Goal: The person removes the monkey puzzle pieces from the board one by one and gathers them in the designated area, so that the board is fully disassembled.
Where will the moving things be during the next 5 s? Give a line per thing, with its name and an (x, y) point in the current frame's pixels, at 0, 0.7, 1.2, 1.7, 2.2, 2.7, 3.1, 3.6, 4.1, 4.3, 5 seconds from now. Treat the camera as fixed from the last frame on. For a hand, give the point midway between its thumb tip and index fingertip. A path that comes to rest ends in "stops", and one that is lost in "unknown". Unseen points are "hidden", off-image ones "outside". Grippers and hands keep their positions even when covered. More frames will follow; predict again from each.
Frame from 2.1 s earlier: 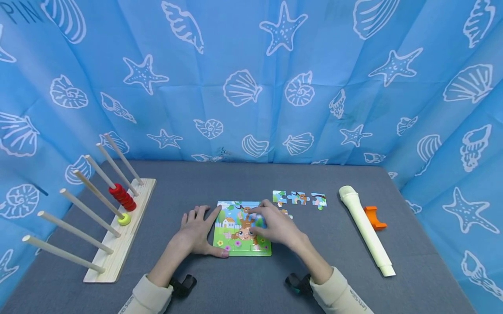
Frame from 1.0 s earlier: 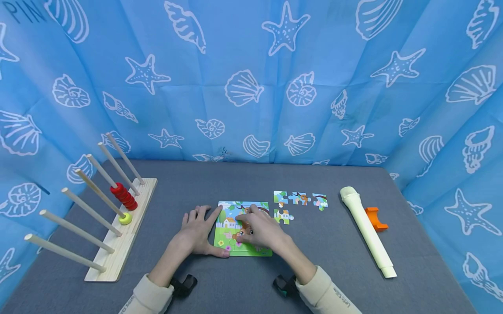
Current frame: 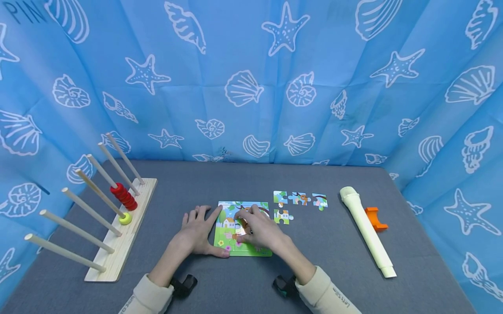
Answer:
jigsaw piece with monkey body: (243, 227) (243, 227) (243, 227) (243, 226) (243, 226) (243, 227) (249, 224) (277, 220) (300, 222) stops
right hand: (240, 230) (243, 229) (245, 227) (246, 226) (247, 226) (247, 227) (252, 224) (281, 219) (304, 221) (307, 220) (300, 218)

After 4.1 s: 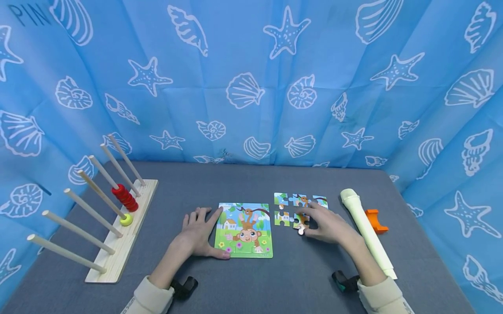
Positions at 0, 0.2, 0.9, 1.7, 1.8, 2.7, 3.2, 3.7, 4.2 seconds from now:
right hand: (305, 222) (307, 222) (301, 219) (298, 220) (295, 220) (269, 225) (258, 230) stops

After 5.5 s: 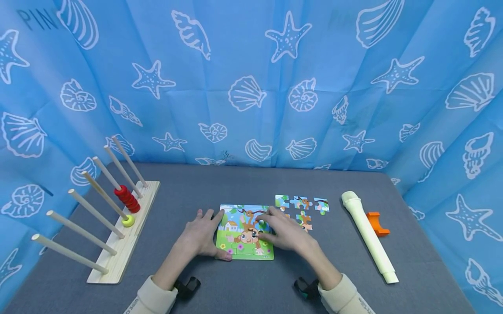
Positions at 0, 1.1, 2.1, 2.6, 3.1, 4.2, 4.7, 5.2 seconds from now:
jigsaw piece with blue tree: (263, 227) (312, 224) (323, 224) (323, 223) hidden (324, 223) stops
right hand: (262, 229) (311, 226) (323, 225) (322, 223) (302, 223) (234, 242) (230, 248) (233, 246)

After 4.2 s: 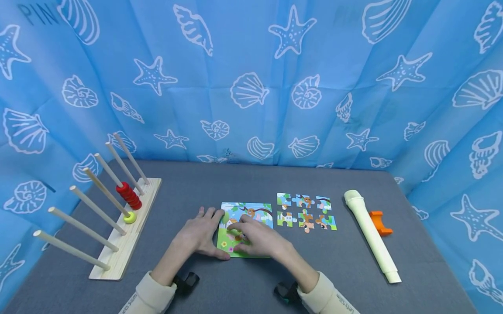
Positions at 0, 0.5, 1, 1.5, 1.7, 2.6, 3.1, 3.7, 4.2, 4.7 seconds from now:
corner jigsaw piece with flowers: (228, 242) (228, 242) (227, 242) (227, 243) (227, 243) (227, 243) (227, 242) (234, 240) (252, 233) (279, 232)
right hand: (235, 240) (231, 246) (235, 245) (234, 245) (233, 246) (231, 246) (231, 247) (236, 241) (254, 233) (280, 233)

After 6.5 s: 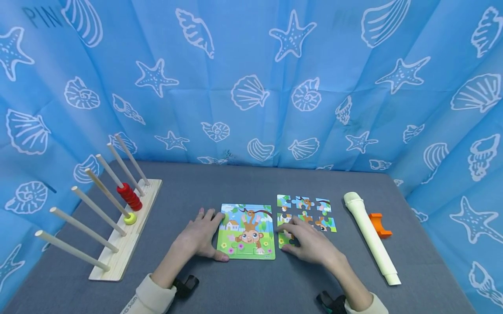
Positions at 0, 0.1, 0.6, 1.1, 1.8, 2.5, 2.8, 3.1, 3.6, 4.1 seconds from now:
right hand: (284, 241) (282, 240) (271, 240) (255, 244) (244, 248) stops

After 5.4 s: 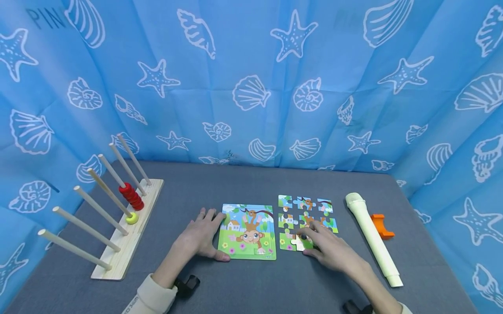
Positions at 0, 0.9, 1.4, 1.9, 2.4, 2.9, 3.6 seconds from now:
right hand: (302, 244) (307, 245) (306, 243) (293, 239) (272, 242) (261, 248) (260, 250)

